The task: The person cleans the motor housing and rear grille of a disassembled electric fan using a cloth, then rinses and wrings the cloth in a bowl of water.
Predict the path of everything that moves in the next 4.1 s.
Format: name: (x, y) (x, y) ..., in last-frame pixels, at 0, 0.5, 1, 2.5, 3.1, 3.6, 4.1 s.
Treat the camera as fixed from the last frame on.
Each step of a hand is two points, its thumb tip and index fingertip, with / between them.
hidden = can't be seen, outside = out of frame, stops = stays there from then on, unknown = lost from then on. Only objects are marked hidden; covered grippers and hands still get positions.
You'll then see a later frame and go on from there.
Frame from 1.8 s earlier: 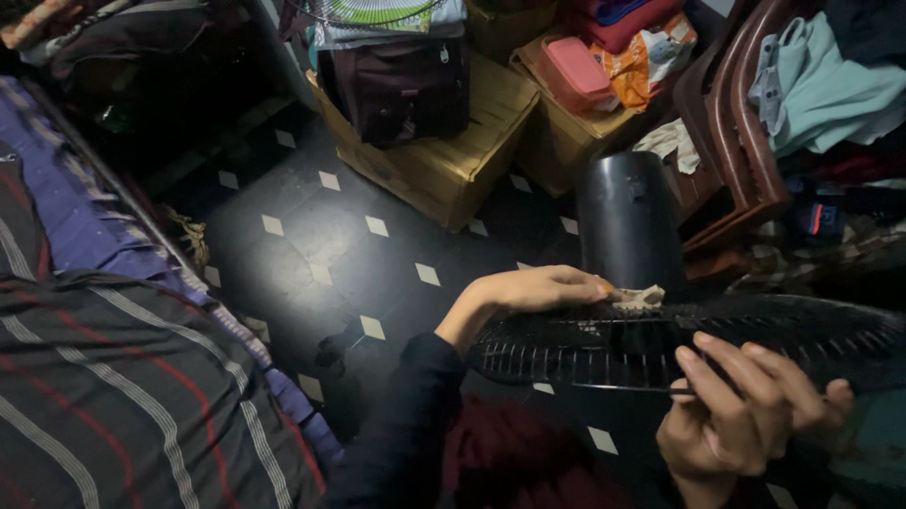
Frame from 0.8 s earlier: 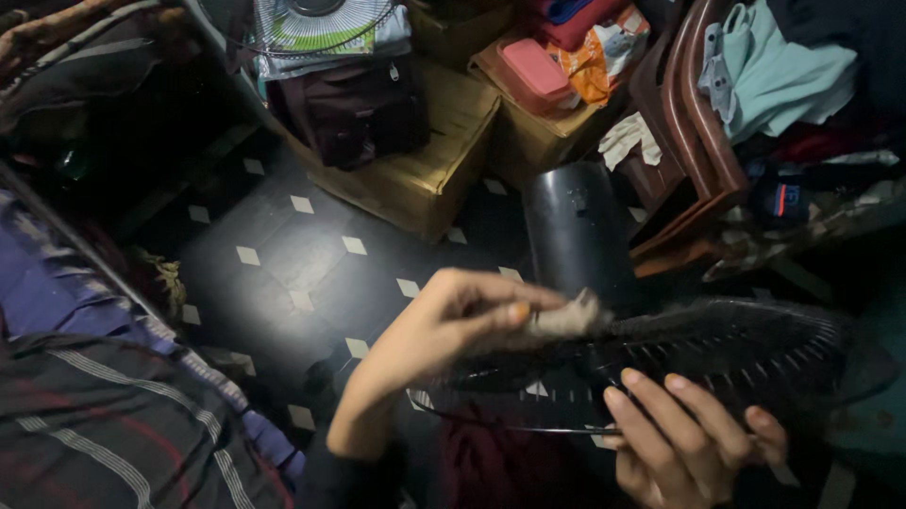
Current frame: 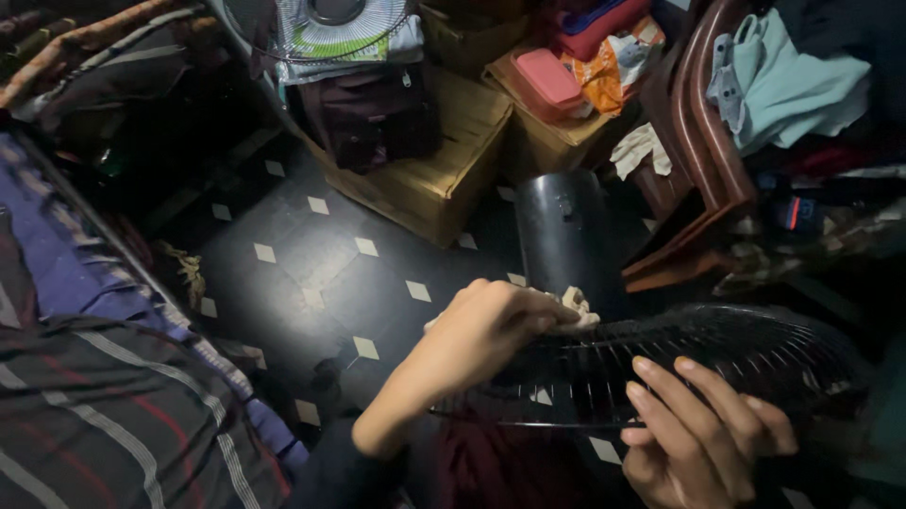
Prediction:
crumpled beige cloth: (572, 311) (559, 332) (576, 337) (561, 483) outside outside outside
left hand: (548, 320)/(575, 310) (507, 338)/(543, 314) (553, 343)/(576, 325) outside/(544, 483) outside outside outside
right hand: (638, 414)/(634, 393) (622, 405)/(632, 393) (663, 392)/(652, 384) (661, 427)/(661, 383) outside outside outside

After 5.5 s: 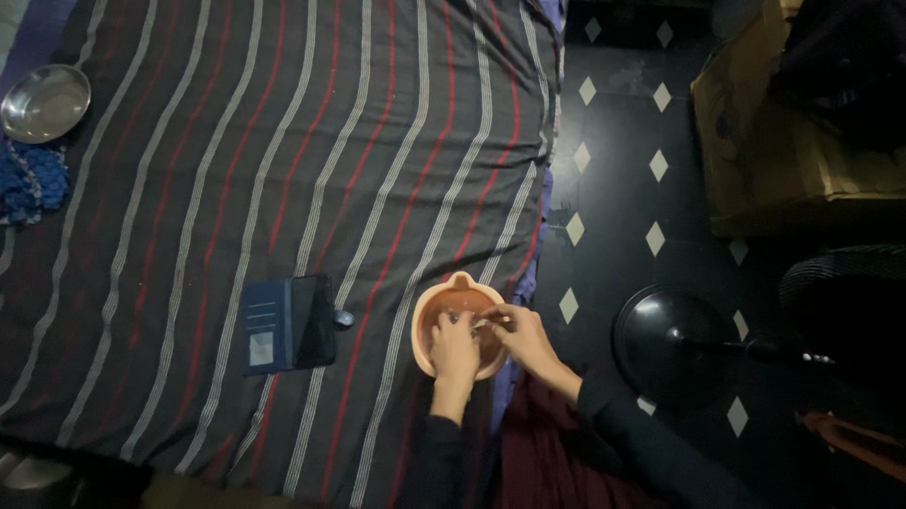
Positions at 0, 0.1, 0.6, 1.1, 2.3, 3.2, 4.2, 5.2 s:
left hand: (473, 338)/(468, 315) (471, 331)/(470, 318) (458, 343)/(460, 323) (476, 332)/(456, 307) (463, 328)/(451, 311) (462, 336)/(456, 320) (460, 351)/(449, 319) (462, 341)/(453, 316)

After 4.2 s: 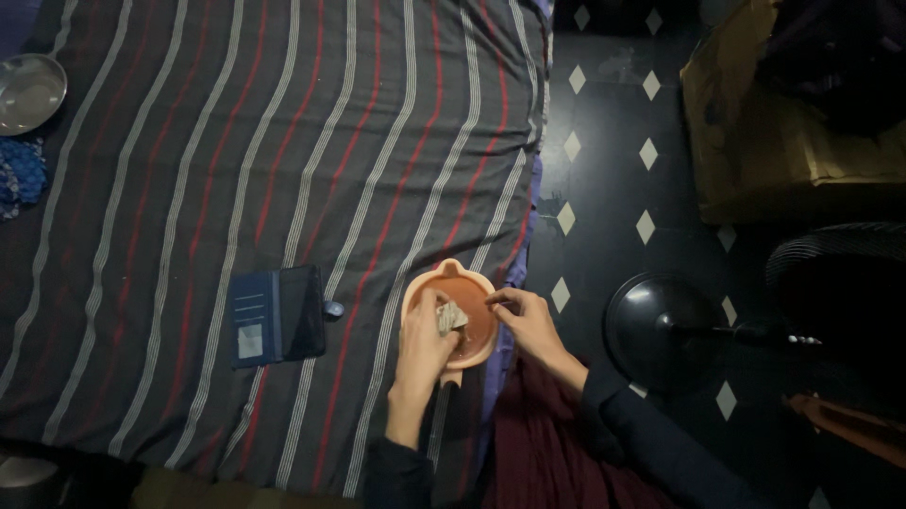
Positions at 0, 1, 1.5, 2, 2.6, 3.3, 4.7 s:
left hand: (453, 332)/(442, 300) (455, 323)/(446, 297) (458, 314)/(446, 295) (461, 318)/(437, 291) (449, 321)/(437, 299) (450, 314)/(440, 306) (454, 322)/(438, 305)

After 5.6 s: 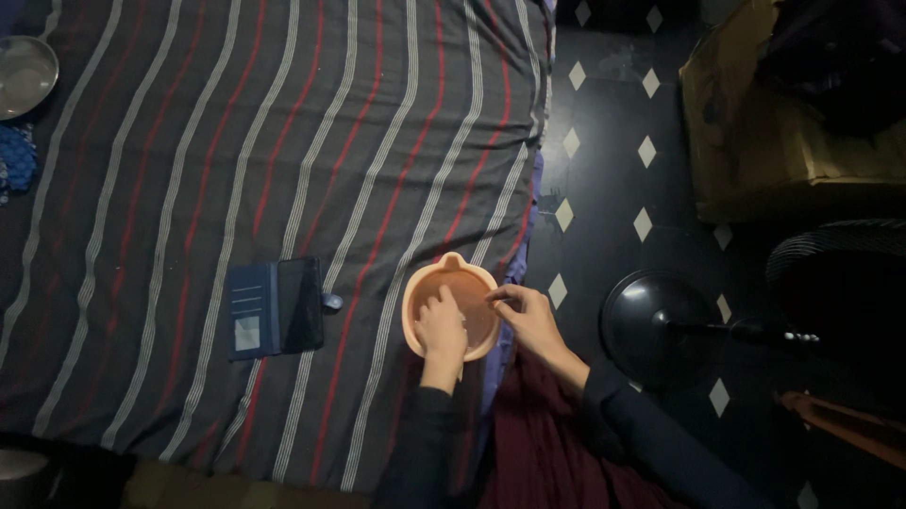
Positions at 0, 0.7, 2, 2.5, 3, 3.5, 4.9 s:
left hand: (458, 318)/(443, 293) (452, 303)/(436, 302) (439, 319)/(437, 298) (449, 292)/(444, 296) (422, 294)/(452, 280) (439, 294)/(445, 292) (435, 279)/(439, 276)
right hand: (497, 302)/(489, 296) (495, 300)/(488, 294) (481, 292)/(475, 283) (477, 273)/(456, 282) (458, 290)/(454, 290) (446, 305)/(450, 298) (458, 275)/(458, 284)

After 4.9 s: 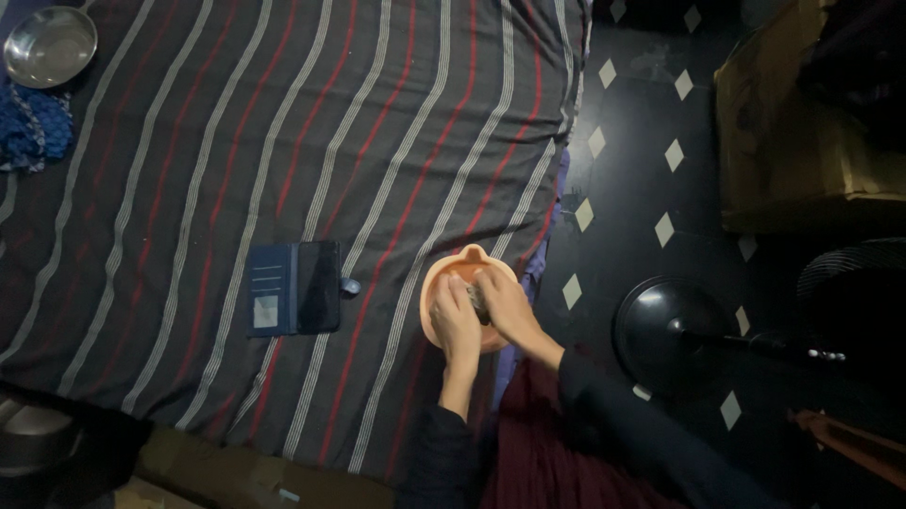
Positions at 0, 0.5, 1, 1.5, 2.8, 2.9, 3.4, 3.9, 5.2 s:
crumpled beige cloth: (473, 298) (474, 291) hidden hidden (671, 344) (710, 366) (865, 467) outside outside
left hand: (456, 276)/(460, 274) (473, 274)/(470, 273) (460, 272)/(472, 285) (459, 274)/(474, 291) (634, 307)/(629, 314) (672, 333)/(662, 327) (858, 457)/(842, 449) outside outside
right hand: (479, 273)/(478, 283) (481, 275)/(483, 280) (475, 272)/(480, 281) (474, 276)/(482, 286) (724, 337)/(699, 336) (763, 360)/(731, 354) (877, 497)/(848, 453) outside outside

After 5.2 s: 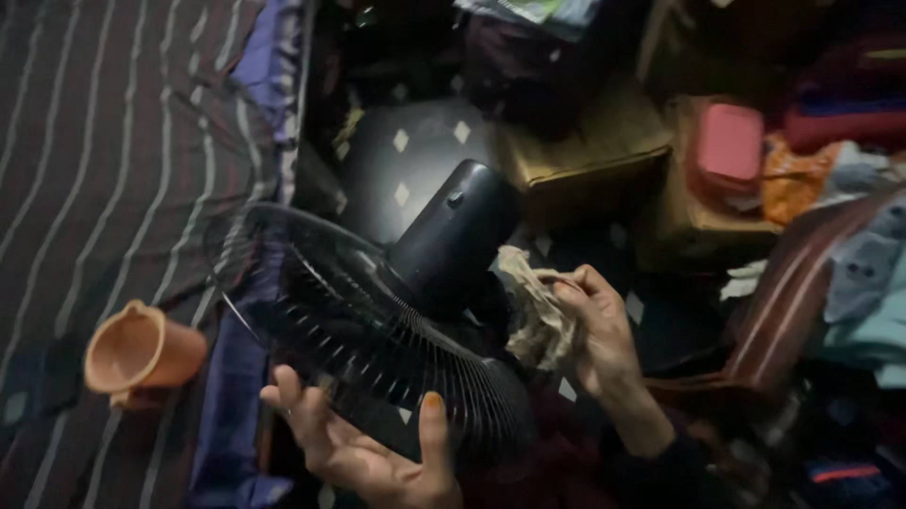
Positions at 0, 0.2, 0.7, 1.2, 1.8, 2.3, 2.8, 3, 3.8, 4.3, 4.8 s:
crumpled beige cloth: (535, 311) (470, 297) (392, 308) (412, 307) (379, 305) (394, 320) (443, 317) (430, 318) (447, 317) (462, 320) (440, 307)
left hand: (425, 394)/(311, 384) (397, 403)/(256, 411) (373, 410)/(299, 378) (373, 407)/(310, 376) (366, 417)/(305, 385) (364, 420)/(301, 390) (375, 414)/(307, 385) (373, 414)/(308, 385) (379, 415)/(313, 384) (375, 401)/(247, 416) (451, 325)/(430, 316)
right hand: (564, 283)/(564, 294) (490, 291)/(492, 282) (421, 337)/(396, 321) (442, 310)/(417, 302) (415, 331)/(390, 316) (411, 345)/(405, 340) (455, 293)/(466, 294) (430, 294)/(439, 300) (468, 312)/(471, 307) (466, 288)/(463, 294) (472, 306)/(463, 299)

